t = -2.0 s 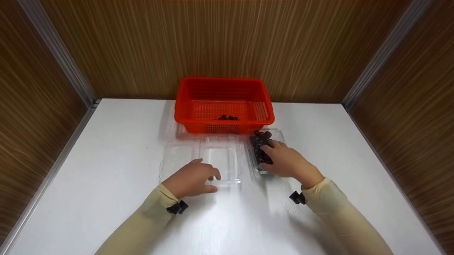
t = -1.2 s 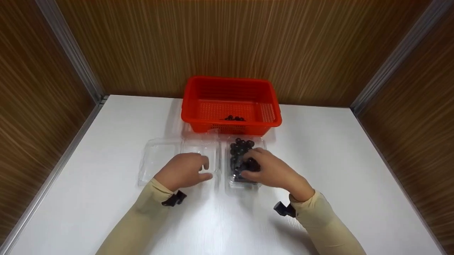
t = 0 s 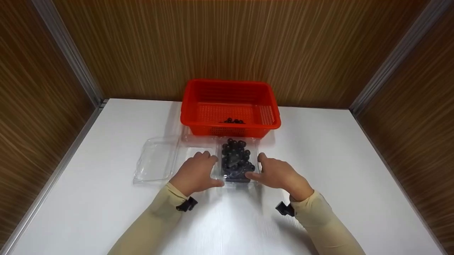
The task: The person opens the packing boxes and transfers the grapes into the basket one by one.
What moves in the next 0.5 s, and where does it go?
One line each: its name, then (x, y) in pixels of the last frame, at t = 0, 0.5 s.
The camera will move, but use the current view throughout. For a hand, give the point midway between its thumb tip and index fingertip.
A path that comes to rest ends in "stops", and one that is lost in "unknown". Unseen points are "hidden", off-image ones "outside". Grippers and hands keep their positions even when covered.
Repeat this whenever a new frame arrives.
left hand: (225, 171) (236, 171)

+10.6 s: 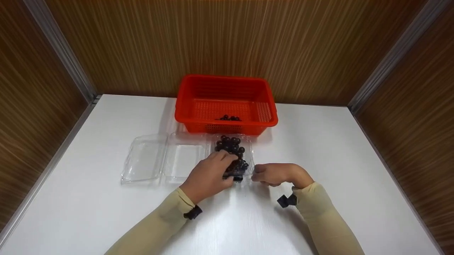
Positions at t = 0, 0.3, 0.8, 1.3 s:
left hand: (239, 165) (239, 164) (237, 160) (235, 149)
right hand: (259, 179) (260, 180) (263, 178) (263, 168)

